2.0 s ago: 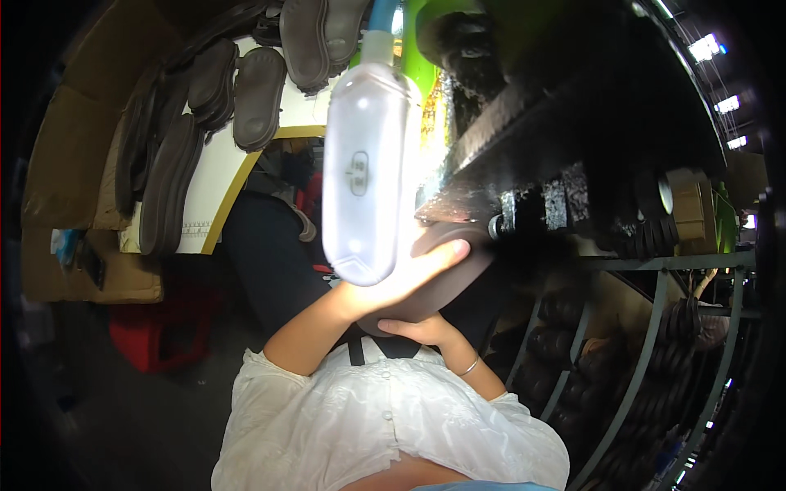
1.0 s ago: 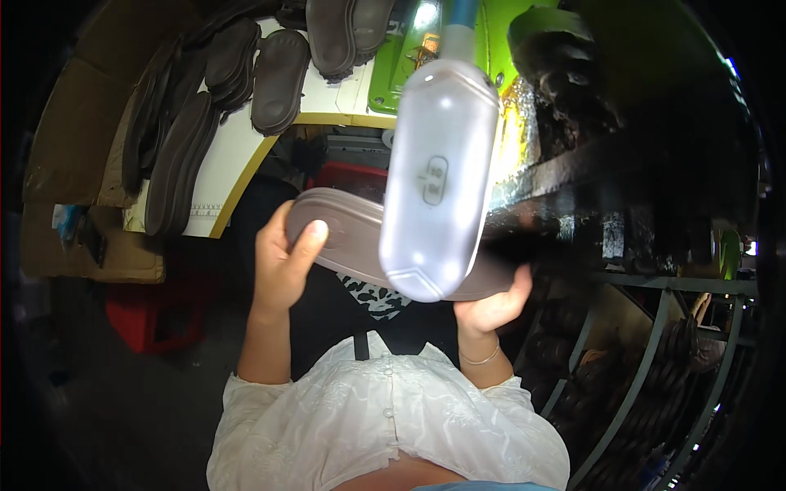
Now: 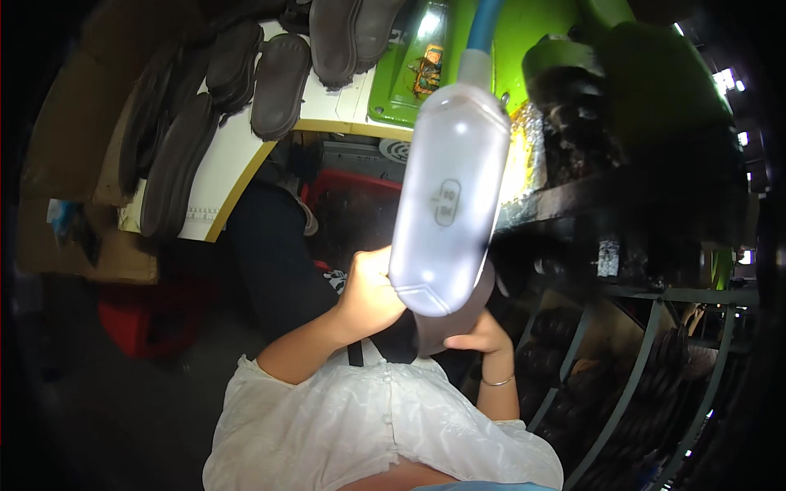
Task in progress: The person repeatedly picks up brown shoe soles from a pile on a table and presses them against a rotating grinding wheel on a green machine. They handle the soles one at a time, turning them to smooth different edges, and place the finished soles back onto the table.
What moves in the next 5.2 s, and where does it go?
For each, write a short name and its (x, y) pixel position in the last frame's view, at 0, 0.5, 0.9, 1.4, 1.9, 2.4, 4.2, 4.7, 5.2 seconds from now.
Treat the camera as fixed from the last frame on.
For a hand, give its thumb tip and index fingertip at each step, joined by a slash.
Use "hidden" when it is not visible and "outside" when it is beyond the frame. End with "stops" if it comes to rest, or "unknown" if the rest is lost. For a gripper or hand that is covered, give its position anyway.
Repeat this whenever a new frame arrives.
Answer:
brown shoe sole: (452, 307) (444, 279) (383, 267) (408, 262) (219, 173) (206, 183) stops
brown shoe sole: (280, 85) (280, 85) (280, 85) (280, 85) (280, 85) (272, 75) (384, 262) (441, 306) (467, 286)
left hand: (428, 277)/(432, 262) (365, 282)/(369, 253) (304, 276)/(316, 251) (352, 233)/(397, 226) (229, 218)/(217, 188) (287, 111)/(265, 107) (310, 246)/(320, 233) (444, 268)/(441, 261) (405, 273)/(411, 246)
right hand: (449, 343)/(443, 316) (559, 267)/(540, 244) (464, 262)/(459, 241) (401, 285)/(427, 251) (393, 295)/(408, 249) (408, 280)/(411, 259) (495, 273)/(514, 240) (466, 254)/(473, 228) (530, 301)/(537, 264)

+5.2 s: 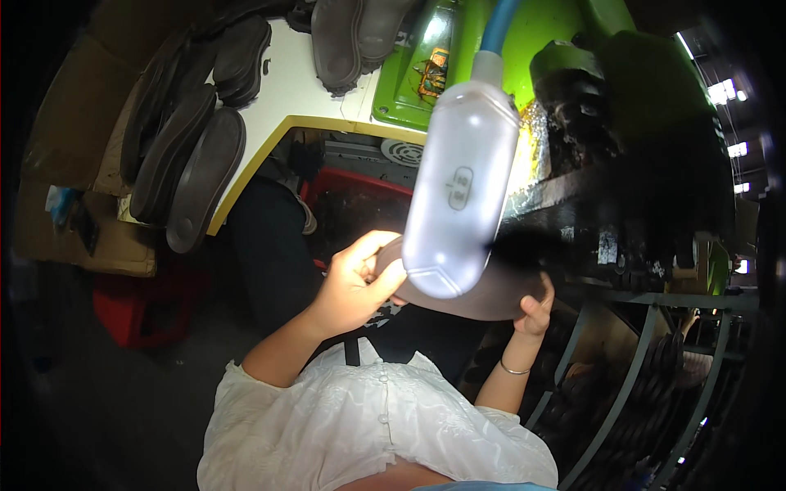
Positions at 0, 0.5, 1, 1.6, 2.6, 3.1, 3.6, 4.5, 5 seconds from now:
brown shoe sole: (464, 285) (377, 257) (408, 268) (207, 172) (203, 180) stops
brown shoe sole: (241, 54) (241, 54) (241, 54) (241, 54) (379, 257) (457, 284) (472, 285) (396, 277) (444, 298)
left hand: (404, 270)/(410, 244) (292, 256)/(306, 243) (419, 294)/(418, 297) (227, 210)/(196, 180) (354, 290)/(357, 241) (477, 278)/(471, 265) (434, 279)/(439, 256) (337, 292)/(346, 280) (443, 262)/(445, 255)
right hand: (525, 302)/(533, 266) (455, 270)/(473, 228) (424, 258)/(443, 226) (411, 278)/(417, 244) (448, 272)/(456, 240) (391, 322)/(390, 296) (512, 322)/(513, 302) (450, 258)/(455, 237) (429, 317)/(428, 273)

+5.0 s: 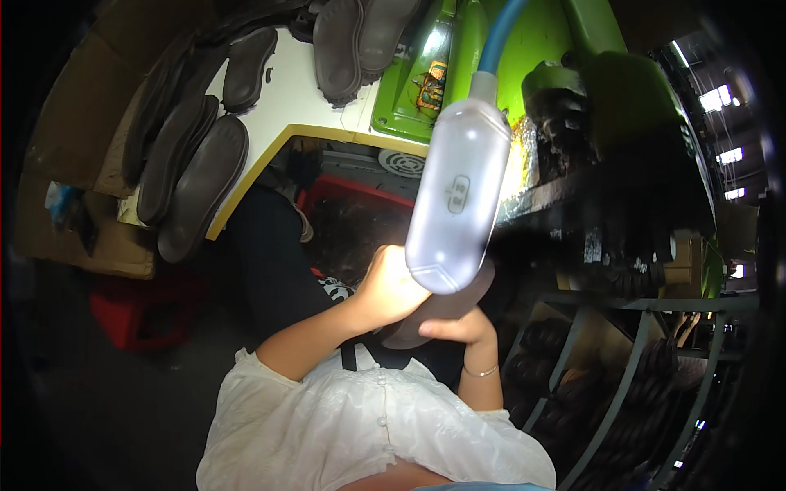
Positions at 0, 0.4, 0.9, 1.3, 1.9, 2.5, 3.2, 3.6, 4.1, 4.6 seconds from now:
brown shoe sole: (440, 304) (464, 293) (394, 264) (401, 285) (231, 160) (202, 174) stops
brown shoe sole: (248, 69) (248, 69) (248, 69) (248, 69) (248, 69) (251, 59) (449, 295) (437, 296) (452, 281) (406, 290)
left hand: (439, 269)/(441, 262) (415, 274)/(420, 249) (313, 257)/(324, 244) (360, 297)/(370, 287) (237, 211)/(211, 170) (260, 81)/(237, 77) (467, 293)/(463, 269) (428, 269)/(433, 255) (379, 272)/(376, 239) (335, 311)/(349, 287)
right hand: (426, 323)/(425, 280) (523, 304)/(526, 278) (510, 270)/(494, 242) (441, 259)/(440, 244) (382, 302)/(394, 255) (407, 286)/(412, 259) (386, 325)/(384, 308) (417, 344)/(416, 321) (526, 297)/(535, 260) (445, 275)/(451, 244)

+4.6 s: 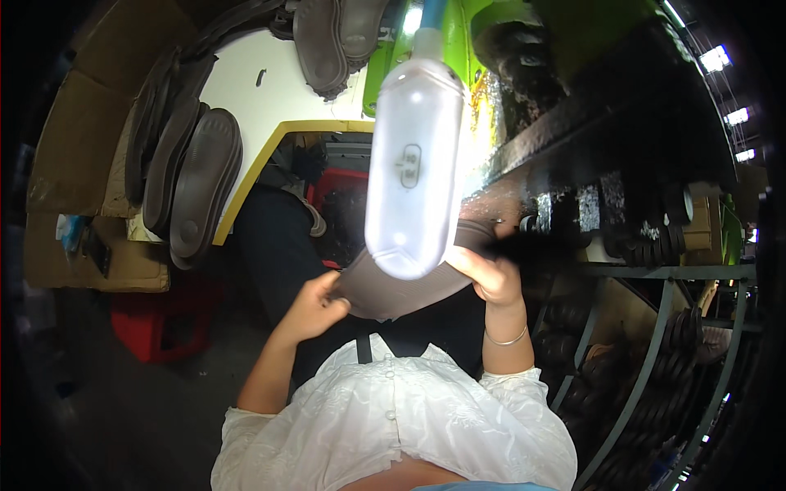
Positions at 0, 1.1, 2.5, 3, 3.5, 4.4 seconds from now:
brown shoe sole: (411, 275) (455, 259) (194, 186) (194, 185) (231, 117) (242, 118)
stack of brown shoe soles: (172, 166) (172, 166) (156, 151) (176, 161) (196, 117) (196, 117)
brown shoe sole: (146, 126) (146, 126) (146, 126) (146, 126) (146, 126) (400, 282)
left hand: (347, 302)/(358, 276) (382, 258)/(383, 228) (164, 170)/(138, 156) (159, 177)/(168, 187) (170, 131)/(163, 131) (397, 283)/(393, 252)
right hand: (451, 256)/(453, 224) (569, 229)/(558, 208) (395, 278)/(393, 245) (238, 210)/(245, 194) (280, 125)/(278, 123) (408, 324)/(400, 278)

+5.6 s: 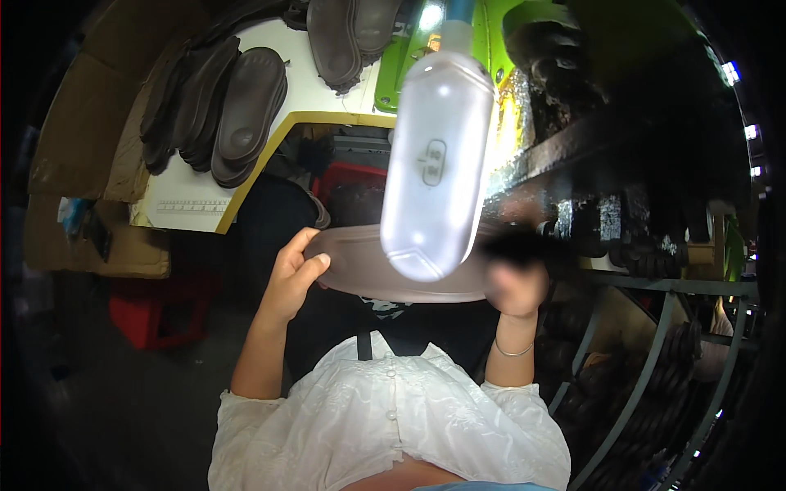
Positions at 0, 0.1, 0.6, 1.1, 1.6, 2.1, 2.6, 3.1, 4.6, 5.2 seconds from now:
brown shoe sole: (405, 264) (405, 267) (441, 283) (489, 265) (387, 246) (432, 282) (452, 260) (445, 260) (216, 70) (207, 69)
brown shoe sole: (162, 104) (162, 104) (162, 104) (162, 104) (162, 104) (162, 104) (162, 104) (162, 104) hidden (145, 126)
left hand: (326, 257)/(333, 246) (326, 272)/(335, 257) (444, 248)/(445, 233) (419, 257)/(425, 240) (289, 228)/(301, 208) (429, 301)/(429, 284) (388, 274)/(387, 253) (381, 237)/(392, 222) (167, 103)/(141, 98) (149, 161)/(135, 158)
right hand: (498, 270)/(504, 229) (483, 259)/(487, 220) (467, 245)/(463, 210) (577, 252)/(574, 231) (500, 256)/(488, 220) (428, 246)/(431, 216) (539, 272)/(547, 245) (549, 286)/(533, 264) (422, 244)/(420, 231) (464, 262)/(462, 248)

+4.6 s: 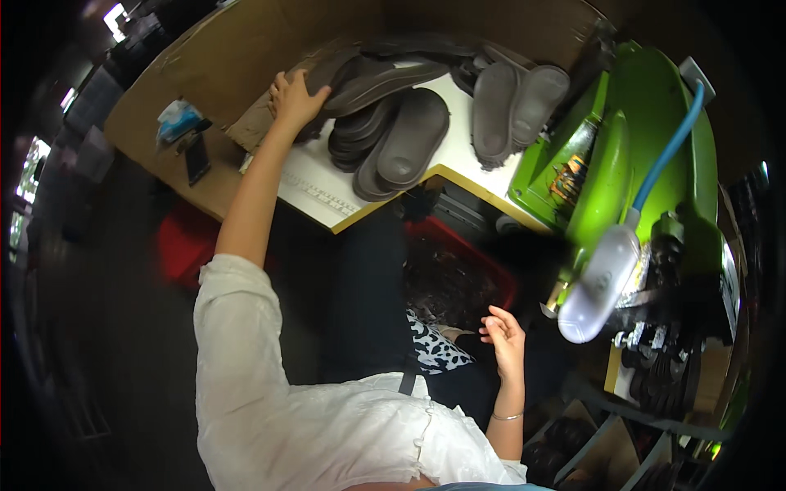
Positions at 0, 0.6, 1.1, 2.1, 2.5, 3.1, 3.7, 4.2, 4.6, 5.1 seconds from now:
brown shoe sole: hidden (293, 101) (428, 324) (554, 362) (526, 336) (500, 346) (519, 357) (510, 335) (490, 337) (467, 259)
left hand: (324, 90)/(301, 70) (286, 130)/(274, 119) (408, 299)/(397, 263) (527, 331)/(526, 327) (474, 285)/(480, 274) (443, 361)/(453, 348) (511, 321)/(506, 320) (420, 292)/(428, 289) (422, 341)/(431, 338) (475, 280)/(473, 253)
right hand: (490, 320)/(491, 309) (516, 349)/(519, 337) (441, 367)/(482, 328) (588, 394)/(595, 375) (580, 360)/(591, 341) (532, 324)/(537, 310) (530, 402)/(534, 383) (555, 344)/(564, 321) (524, 326)/(550, 295) (449, 344)/(471, 318)

